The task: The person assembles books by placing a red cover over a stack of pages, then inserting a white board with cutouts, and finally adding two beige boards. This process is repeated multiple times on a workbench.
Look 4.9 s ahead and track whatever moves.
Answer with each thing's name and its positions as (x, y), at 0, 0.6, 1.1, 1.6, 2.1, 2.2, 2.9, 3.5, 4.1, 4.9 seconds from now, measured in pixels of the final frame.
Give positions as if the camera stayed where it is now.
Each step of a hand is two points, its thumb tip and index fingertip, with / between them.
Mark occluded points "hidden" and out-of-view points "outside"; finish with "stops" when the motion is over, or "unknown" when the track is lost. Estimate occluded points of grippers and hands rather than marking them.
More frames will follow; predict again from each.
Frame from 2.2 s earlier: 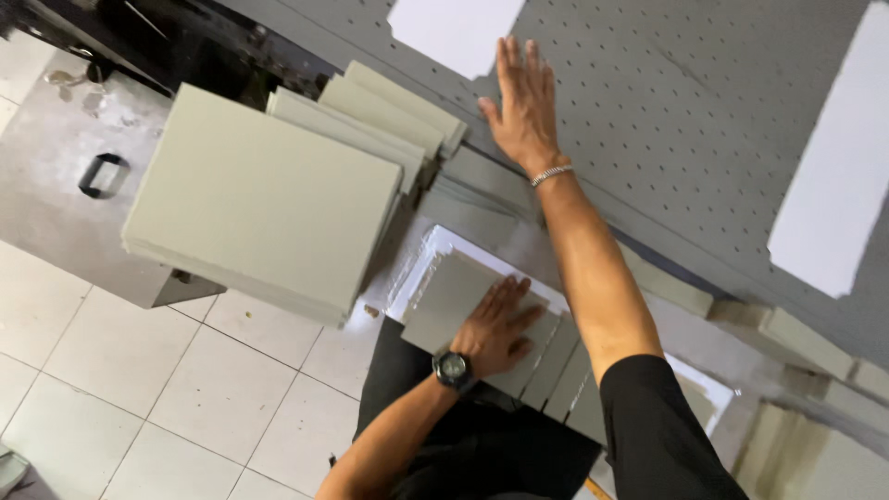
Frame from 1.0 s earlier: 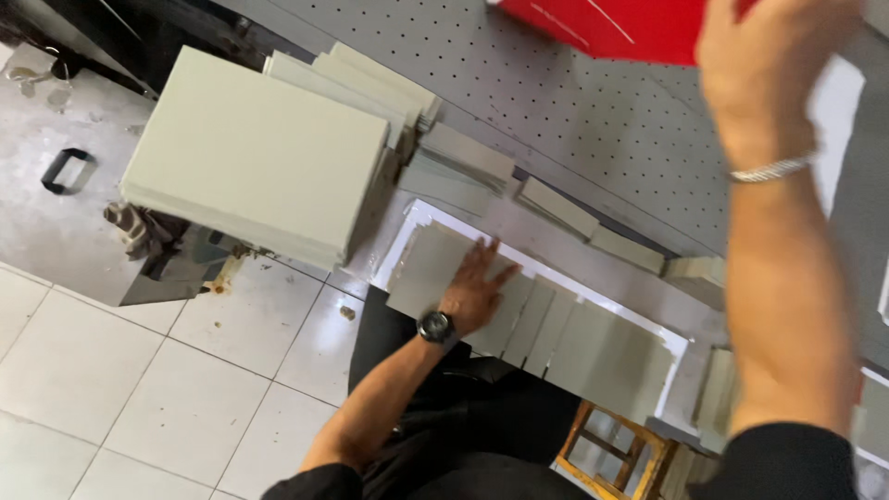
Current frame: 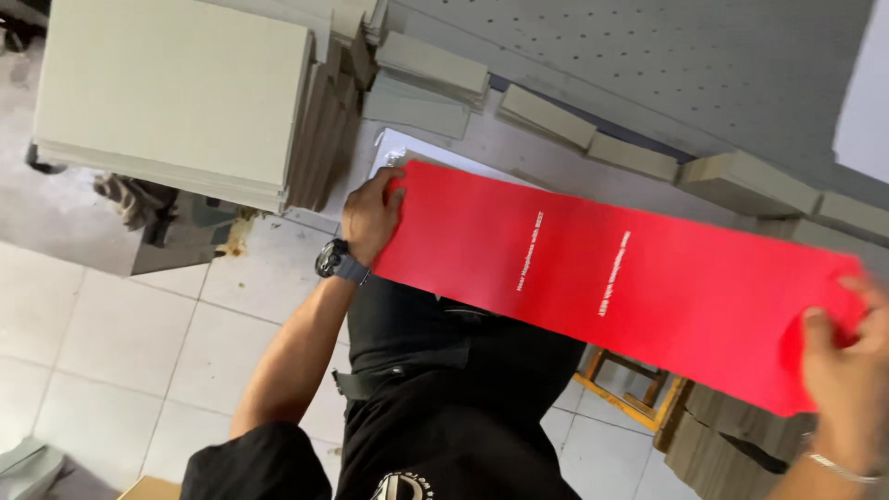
red cover sheet with white back: (590, 267) (552, 262) (538, 259) (541, 255) (536, 253) (537, 253) (545, 248) stops
left hand: (399, 193)/(401, 178) (393, 182)/(405, 161) (394, 176)/(403, 160) (388, 180)/(398, 158) (402, 180)/(399, 161) (426, 184)/(407, 157) (441, 193)/(438, 158) (452, 201)/(452, 164) (454, 203)/(451, 164) (411, 243)/(427, 220)
right hand: (800, 316)/(818, 285) (715, 318)/(725, 290) (691, 306)/(705, 285) (686, 289)/(696, 268) (676, 285)/(691, 264) (674, 284)/(702, 267) (474, 222)/(500, 191) (522, 236)/(560, 209) (500, 230)/(538, 199) (660, 327)/(660, 314)

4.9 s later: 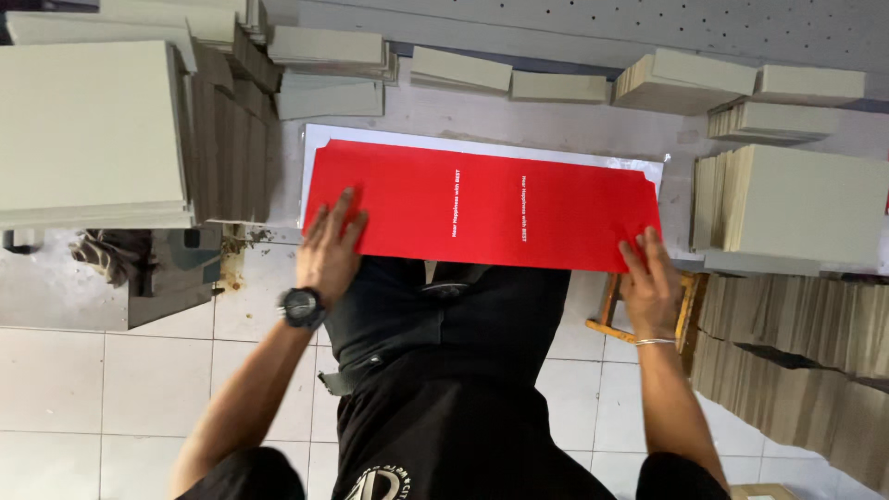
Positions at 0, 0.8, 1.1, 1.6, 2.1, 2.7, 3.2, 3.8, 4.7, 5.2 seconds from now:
red cover sheet with white back: (486, 207) outside stops
narrow beige cardboard strip: (461, 67) (461, 67) (473, 85) (479, 65) (460, 18) (468, 156) (477, 219) (480, 205) (477, 196) (477, 196)
narrow beige cardboard strip: (558, 86) (558, 86) (558, 86) (551, 93) (534, 73) (535, 112) (504, 223) (507, 206) stops
beige cardboard panel: hidden hidden hidden hidden hidden hidden hidden hidden (841, 196) (818, 202)
right hand: (627, 257)/(622, 244) outside (591, 89)/(604, 44) (559, 108)/(564, 79) (530, 101)/(557, 84) (543, 142)/(548, 147) (503, 236)/(521, 245) (496, 211)/(506, 179) (728, 256)/(778, 239) (783, 273)/(813, 226)

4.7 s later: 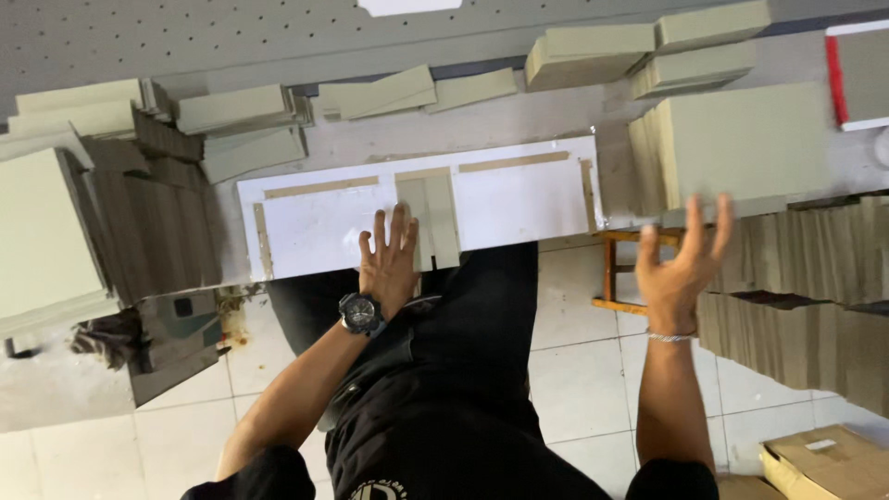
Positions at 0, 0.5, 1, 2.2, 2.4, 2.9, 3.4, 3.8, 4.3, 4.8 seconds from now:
beige cardboard panel: (743, 143) (745, 147) (782, 199) (536, 219) (527, 210) (523, 205) (502, 205) stops
beige cardboard panel: hidden hidden (753, 122) (325, 170) (301, 232) (340, 234) (337, 233) (337, 232) (319, 230) (319, 230)
left hand: (417, 274)/(414, 219) (433, 279)/(414, 214) (643, 168)/(654, 148) (361, 242)/(351, 225) (341, 275)/(324, 261) (368, 275)/(357, 266) (365, 268)/(360, 268) (368, 267)/(364, 269) (374, 248)/(363, 237) (376, 217)/(358, 184)
right hand: (654, 225)/(697, 198) (733, 224)/(748, 172) (773, 260)/(775, 238) (554, 258)/(562, 249) (544, 243)/(551, 246) (547, 245)/(543, 250) (391, 244)/(390, 210) (385, 235)/(384, 201) (409, 218)/(408, 185) (422, 198)/(420, 168)

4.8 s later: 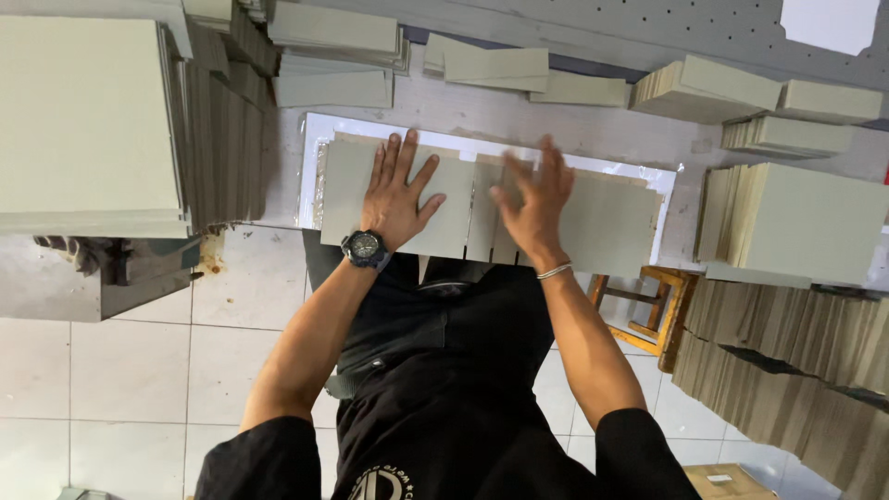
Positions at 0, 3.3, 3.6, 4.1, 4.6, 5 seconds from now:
red cover sheet with white back: hidden (550, 225) (506, 223) (502, 220) (478, 220) (479, 215)
left hand: (445, 194)/(438, 155) (338, 184)/(340, 159) (319, 178)/(327, 146) (318, 175)/(325, 143) stops

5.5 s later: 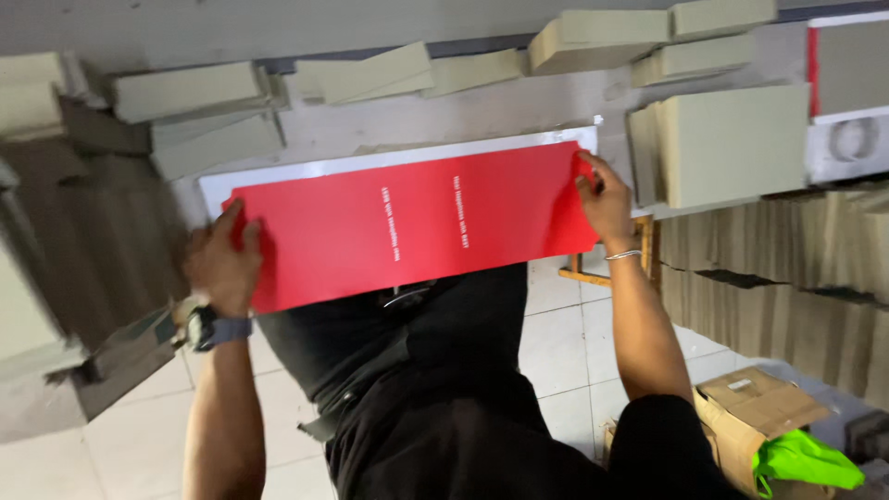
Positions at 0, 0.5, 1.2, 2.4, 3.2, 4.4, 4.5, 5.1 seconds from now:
red cover sheet with white back: (420, 221) (423, 216) (422, 217) (421, 220) (460, 70) outside stops
narrow beige cardboard strip: hidden hidden hidden hidden (437, 72) outside stops
narrow beige cardboard strip: hidden hidden hidden hidden (488, 69) outside stops
beige cardboard panel: hidden hidden hidden hidden (645, 69) outside stops
beige cardboard panel: hidden hidden hidden hidden (259, 106) outside stops
narrow beige cardboard strip: hidden (374, 71) (374, 71) (374, 71) hidden (368, 79) (367, 74) (484, 123)
left hand: (253, 225)/(238, 204) (280, 216)/(235, 197) (269, 219)/(232, 200) (336, 288)/(327, 243) (149, 58)/(127, 3) (302, 169)/(288, 140) (314, 183)/(302, 159) (403, 126)/(376, 79)
right hand: (578, 178)/(579, 152) (363, 209)/(376, 164) (525, 173)/(558, 139) (515, 266)/(536, 213) (740, 24)/outside (394, 90)/(384, 59) (397, 91)/(391, 60) (494, 147)/(497, 140)

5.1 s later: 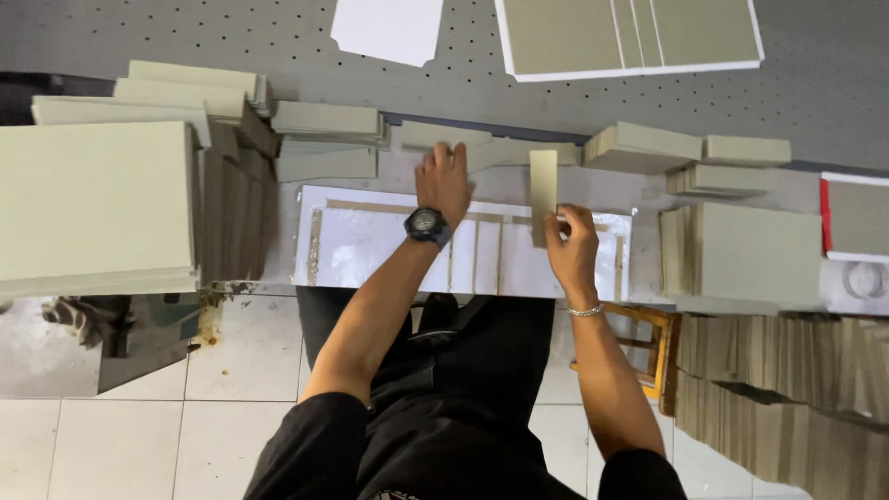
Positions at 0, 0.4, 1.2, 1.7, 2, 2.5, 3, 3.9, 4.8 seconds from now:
narrow beige cardboard strip: (543, 194) (492, 273) (489, 267) (489, 260) (494, 251) stops
narrow beige cardboard strip: (479, 156) (483, 159) (464, 276) (466, 258) (471, 250) stops
beige cardboard panel: (761, 253) (761, 253) (761, 253) (761, 253) (761, 253) (761, 253) (792, 283) (724, 374) (561, 265)
beige cardboard panel: hidden hidden hidden hidden hidden hidden hidden (816, 206) (376, 254)
left hand: (473, 187)/(462, 148) (465, 165)/(463, 165) (469, 327)/(463, 262) (461, 314)/(461, 245) (464, 318)/(468, 245) (533, 288)/(542, 222) (657, 261)/(672, 231) (746, 189)/(762, 164) (395, 301)/(384, 294)
right hand: (548, 215)/(551, 211) (492, 285)/(499, 290) (483, 277)/(488, 249) (483, 267)/(487, 240) (495, 265)/(509, 233) (746, 308)/(788, 272) (773, 330)/(778, 312) (686, 406)/(697, 421) (557, 295)/(566, 301)

